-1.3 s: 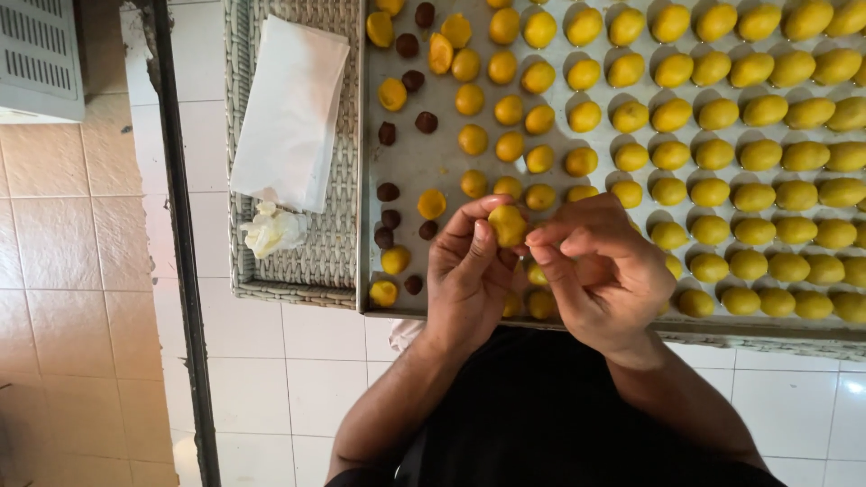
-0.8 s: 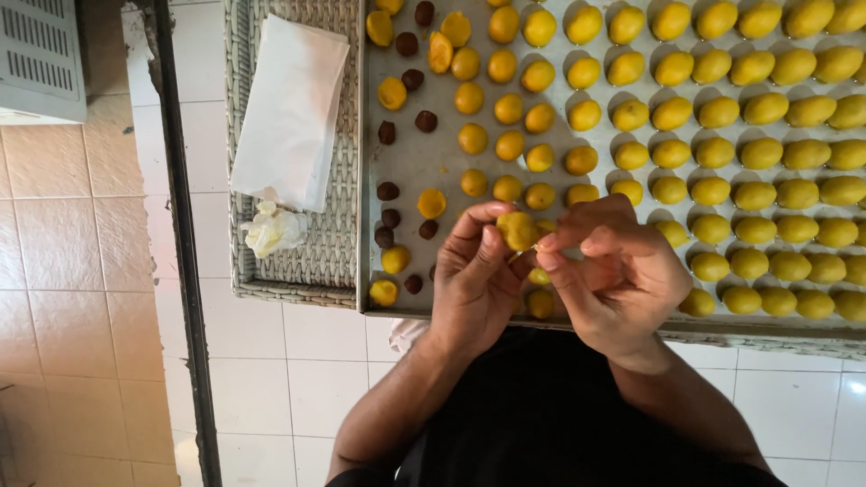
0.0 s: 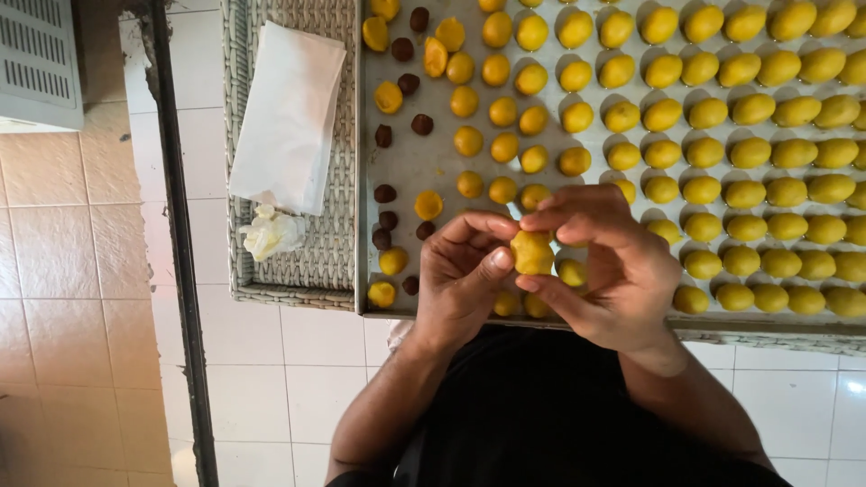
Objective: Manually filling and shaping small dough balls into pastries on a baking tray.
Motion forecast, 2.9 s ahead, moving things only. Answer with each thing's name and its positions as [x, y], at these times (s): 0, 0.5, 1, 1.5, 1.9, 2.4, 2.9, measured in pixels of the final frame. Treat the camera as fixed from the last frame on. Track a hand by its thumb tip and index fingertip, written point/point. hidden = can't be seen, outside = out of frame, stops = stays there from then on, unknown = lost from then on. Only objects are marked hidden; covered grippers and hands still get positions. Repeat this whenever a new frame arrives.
yellow dough ball: [532, 252] [526, 255] [530, 258] [531, 259] [529, 273] [537, 264] [532, 282]
left hand: [505, 256]/[510, 230] [504, 261]/[518, 230] [518, 265]/[524, 233] [516, 270]/[524, 238] [521, 281]/[523, 253] [519, 268]/[531, 247] [511, 269]/[531, 252]
right hand: [522, 285]/[565, 237] [514, 286]/[560, 241] [536, 277]/[567, 252] [543, 283]/[582, 246] [521, 304]/[552, 264] [534, 287]/[557, 260] [520, 308]/[549, 283]

